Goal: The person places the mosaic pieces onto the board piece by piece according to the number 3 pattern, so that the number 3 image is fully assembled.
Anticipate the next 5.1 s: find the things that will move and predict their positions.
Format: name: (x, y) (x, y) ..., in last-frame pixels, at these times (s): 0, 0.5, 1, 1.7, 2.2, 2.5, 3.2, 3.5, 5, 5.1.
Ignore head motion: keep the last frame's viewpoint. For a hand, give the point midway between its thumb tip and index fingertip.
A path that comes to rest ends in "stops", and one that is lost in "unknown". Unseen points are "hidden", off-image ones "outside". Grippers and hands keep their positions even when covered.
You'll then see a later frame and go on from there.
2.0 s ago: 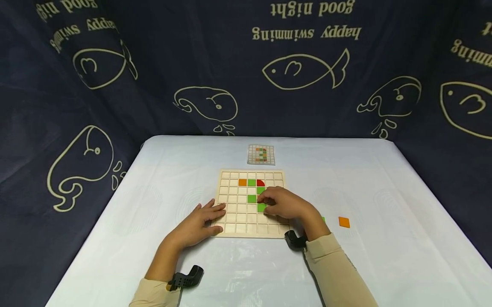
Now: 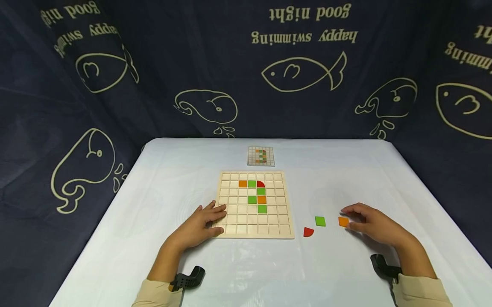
orange square tile: (344, 222) (344, 222) (343, 221) (344, 222) (343, 221) (343, 221) (342, 219) (341, 217) (288, 196) (283, 196)
right hand: (345, 220) (344, 224) (345, 224) (344, 223) (344, 223) (344, 223) (344, 221) (343, 219) (290, 197) (284, 197)

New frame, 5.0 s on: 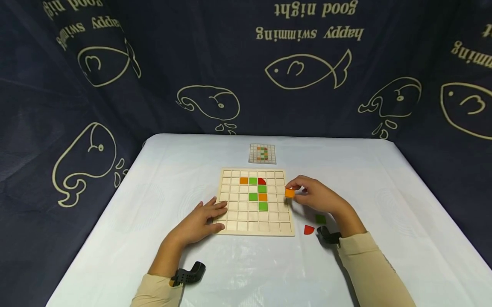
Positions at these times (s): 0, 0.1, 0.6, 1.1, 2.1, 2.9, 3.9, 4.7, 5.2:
orange square tile: (290, 194) (285, 194) (258, 202) (245, 212) (243, 215) stops
green square tile: (321, 219) (321, 219) (321, 219) (321, 219) (321, 219) hidden (321, 219) (321, 217) (302, 205)
right hand: (291, 195) (286, 195) (259, 203) (246, 213) (244, 217) (276, 205) (323, 222) (323, 220) (303, 208)

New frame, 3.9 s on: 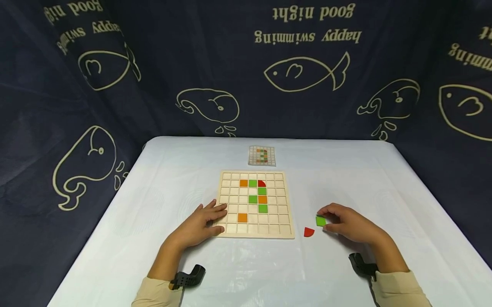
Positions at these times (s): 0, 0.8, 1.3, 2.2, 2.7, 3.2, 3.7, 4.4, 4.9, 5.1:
green square tile: (321, 221) (320, 218) (302, 207) (259, 210) (254, 214) stops
right hand: (323, 224) (323, 222) (303, 210) (259, 212) (253, 216) (253, 219) stops

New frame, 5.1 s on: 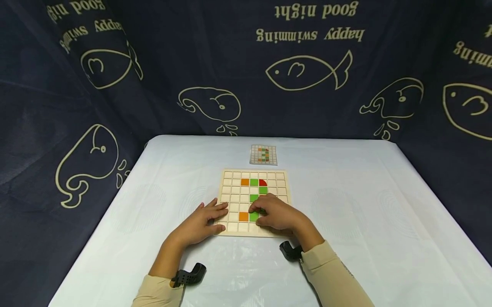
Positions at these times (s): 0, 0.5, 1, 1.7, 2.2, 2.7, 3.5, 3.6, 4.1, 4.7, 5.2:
red quarter-circle tile: (310, 232) (310, 232) (310, 232) (310, 232) (309, 232) (309, 230) (308, 228) (308, 227) (308, 225) (300, 215) (278, 213)
right hand: (254, 219) (261, 211) (296, 210) (313, 226) (312, 230) (312, 230) (309, 232) (309, 232) (309, 228) (299, 219) (277, 216)

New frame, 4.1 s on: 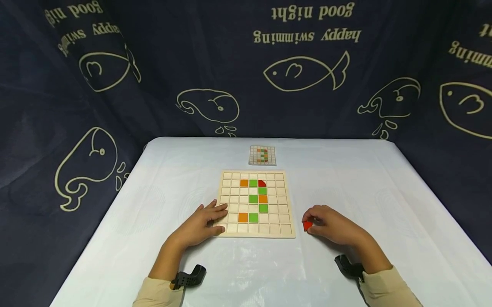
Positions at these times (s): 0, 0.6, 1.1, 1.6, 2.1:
red quarter-circle tile: (307, 225) (299, 216) (277, 213) (265, 214) (263, 216)
right hand: (308, 228) (299, 219) (277, 217) (264, 217) (262, 219)

